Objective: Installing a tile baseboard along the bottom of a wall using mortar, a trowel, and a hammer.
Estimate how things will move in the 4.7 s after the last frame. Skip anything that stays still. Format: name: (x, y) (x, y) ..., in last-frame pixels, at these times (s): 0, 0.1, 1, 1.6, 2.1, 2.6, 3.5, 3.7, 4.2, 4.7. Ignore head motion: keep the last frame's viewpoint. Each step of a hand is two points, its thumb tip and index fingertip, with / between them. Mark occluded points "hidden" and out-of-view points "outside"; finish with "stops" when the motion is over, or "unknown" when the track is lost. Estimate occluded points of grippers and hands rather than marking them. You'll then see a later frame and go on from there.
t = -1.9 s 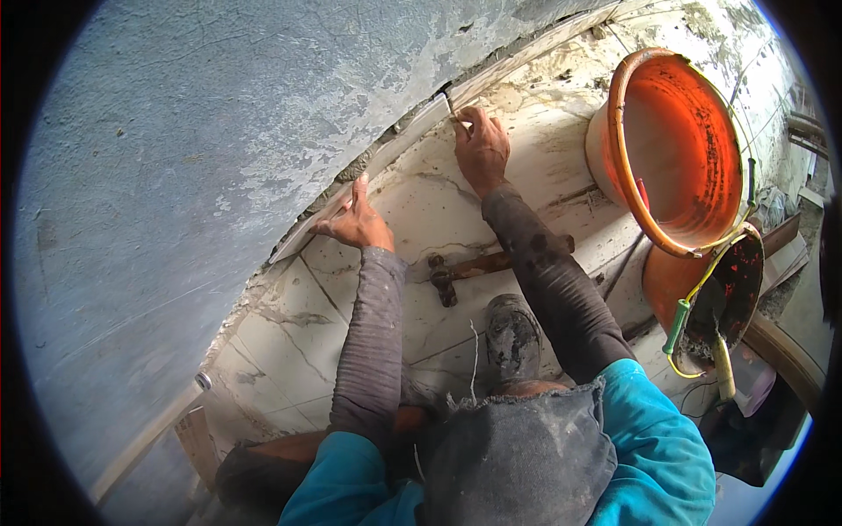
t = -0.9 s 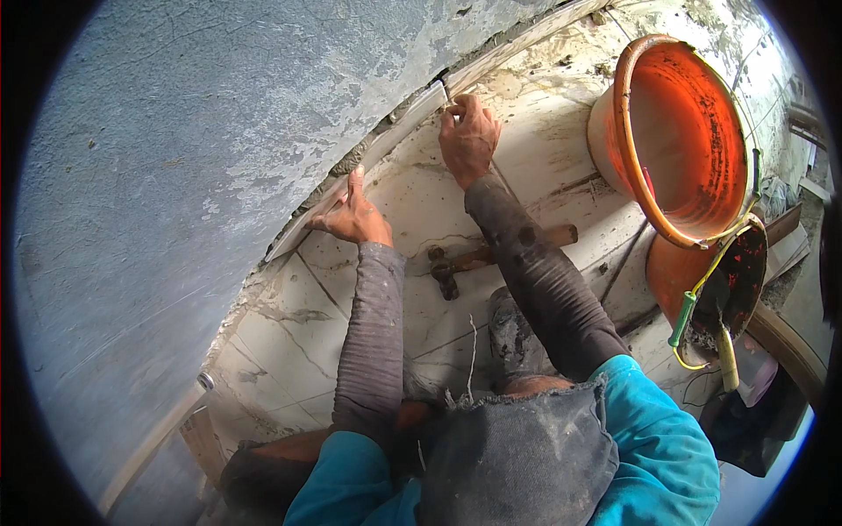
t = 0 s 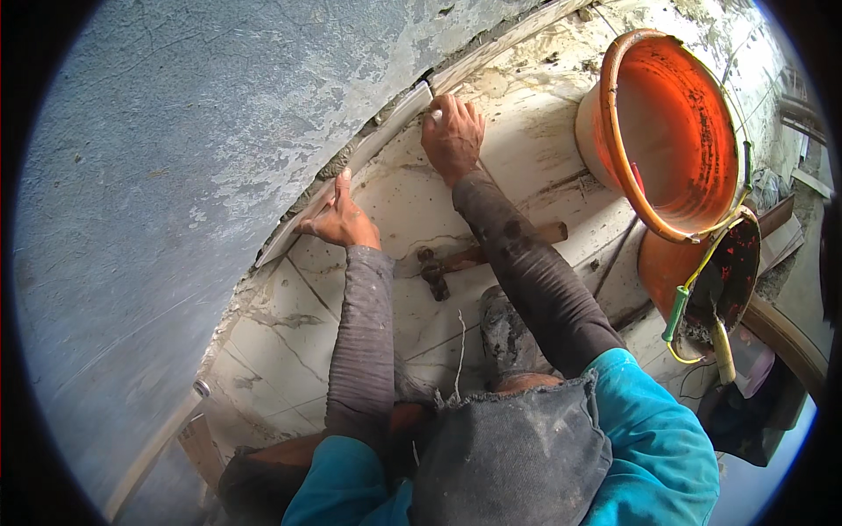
left hand: (345, 170)/(302, 218) (345, 171)/(302, 219) (342, 170)/(303, 215) (343, 169)/(299, 220) (355, 160)/(304, 214) (362, 158)/(304, 216) (282, 256)/(277, 255) (280, 256)/(279, 253) stops
right hand: (430, 115)/(435, 107) (429, 115)/(435, 108) (443, 130)/(445, 123) (448, 154)/(445, 143) (453, 174)/(452, 162) (395, 160)/(411, 120) (396, 153)/(415, 113) (398, 149)/(417, 111) (390, 151)/(411, 112) (409, 170)/(413, 154)

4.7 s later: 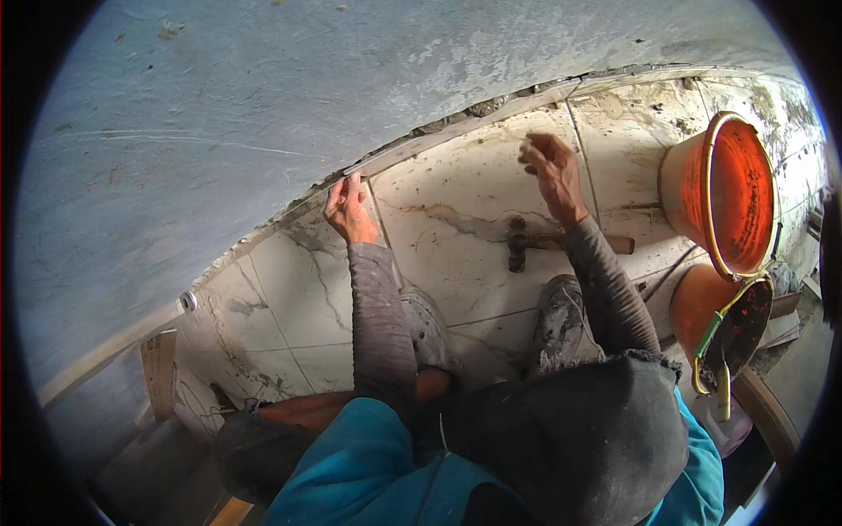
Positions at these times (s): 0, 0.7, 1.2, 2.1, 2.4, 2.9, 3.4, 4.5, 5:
pointed trowel with wooden handle: (724, 367) (724, 367) (724, 367) (725, 357) (752, 367) (680, 470) (565, 182) (455, 198) (425, 209)
left hand: (353, 176)/(349, 175) (338, 203)/(331, 197) (252, 313)/(245, 313) (430, 280)/(456, 273) (414, 305)/(415, 297) (360, 306)/(359, 296) (358, 400)/(354, 393) (334, 424)/(338, 411) (329, 426)/(334, 409)
right hand: (534, 144)/(533, 134) (562, 253)/(558, 233) (595, 259)/(582, 241) (713, 370)/(719, 363) (729, 402)/(741, 388) (650, 477)/(659, 473) (551, 172)/(544, 190) (427, 212)/(442, 221) (400, 218)/(406, 231)

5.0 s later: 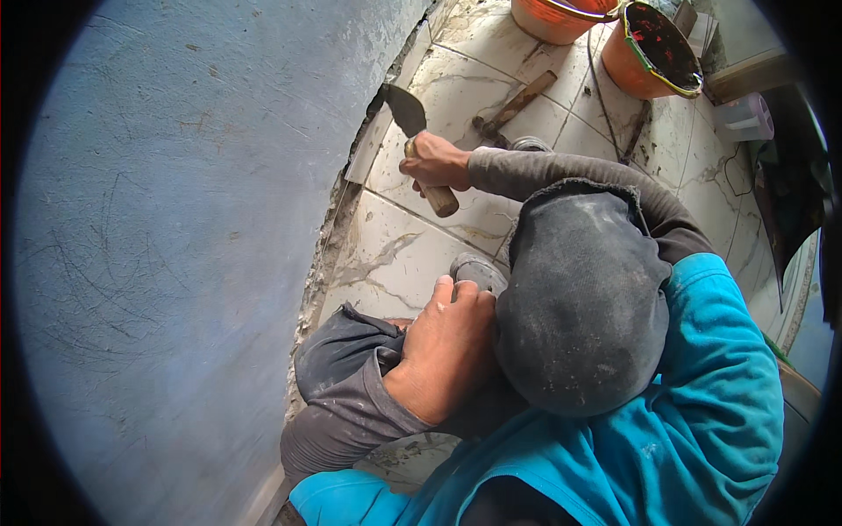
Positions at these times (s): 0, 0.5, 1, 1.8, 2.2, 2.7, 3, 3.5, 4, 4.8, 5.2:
pointed trowel with wooden handle: (414, 139) (404, 192) (658, 109) (493, 90) (421, 145) (411, 189) (488, 160) (716, 110) (611, 94) (409, 154) (456, 199)
left hand: (491, 336)/(482, 322) (486, 331)/(484, 320) (488, 337)/(485, 325) (541, 325)/(538, 302) (537, 353)/(541, 307) (547, 358)/(543, 325) (522, 347)/(511, 321) (505, 358)/(507, 322) (325, 278)/(342, 270) (306, 285)/(310, 276) (319, 283)/(325, 273)
right hand: (406, 168)/(417, 177) (403, 222)/(416, 229) (648, 136)/(647, 130) (493, 113)/(500, 114) (414, 178)/(425, 170) (415, 218)/(420, 219) (531, 173)/(503, 184) (726, 136)/(724, 129) (612, 120)/(609, 108) (402, 178)/(407, 178) (461, 217)/(462, 218)

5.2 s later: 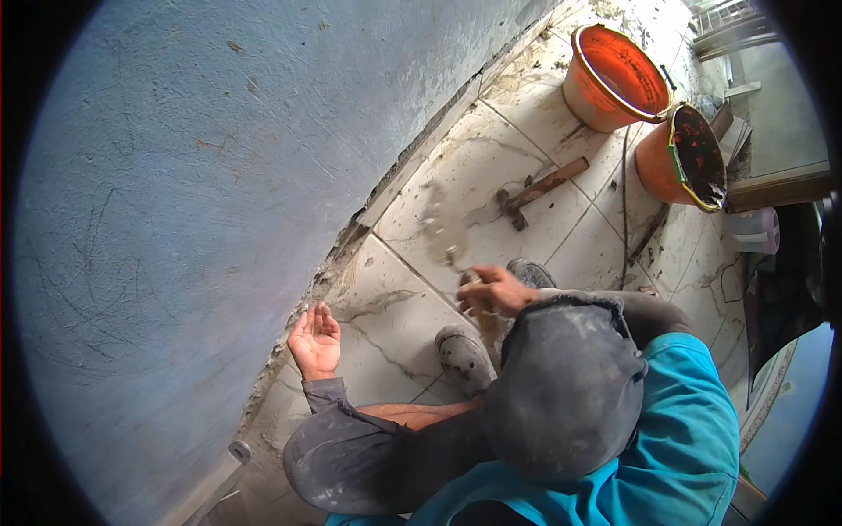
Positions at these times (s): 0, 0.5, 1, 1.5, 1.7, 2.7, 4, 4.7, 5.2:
pointed trowel with wooden handle: (459, 268) (510, 130) (472, 174) (410, 260) (442, 255) (545, 219) (675, 100) (657, 91) (657, 91)
left hand: (302, 314)/(310, 306) (277, 379)/(300, 364) (270, 425)/(288, 392) (319, 394)/(342, 361) (331, 383)/(351, 355) (402, 319)/(408, 317) (366, 231)/(367, 232) (357, 230)/(356, 232) (352, 273)/(347, 270)
right hand: (461, 289)/(461, 289) (504, 135)/(508, 150) (476, 202)/(474, 192) (406, 278)/(419, 275) (442, 267)/(450, 270) (576, 232)/(566, 222) (675, 117)/(680, 112) (597, 96)/(586, 76) (456, 107)/(472, 99)

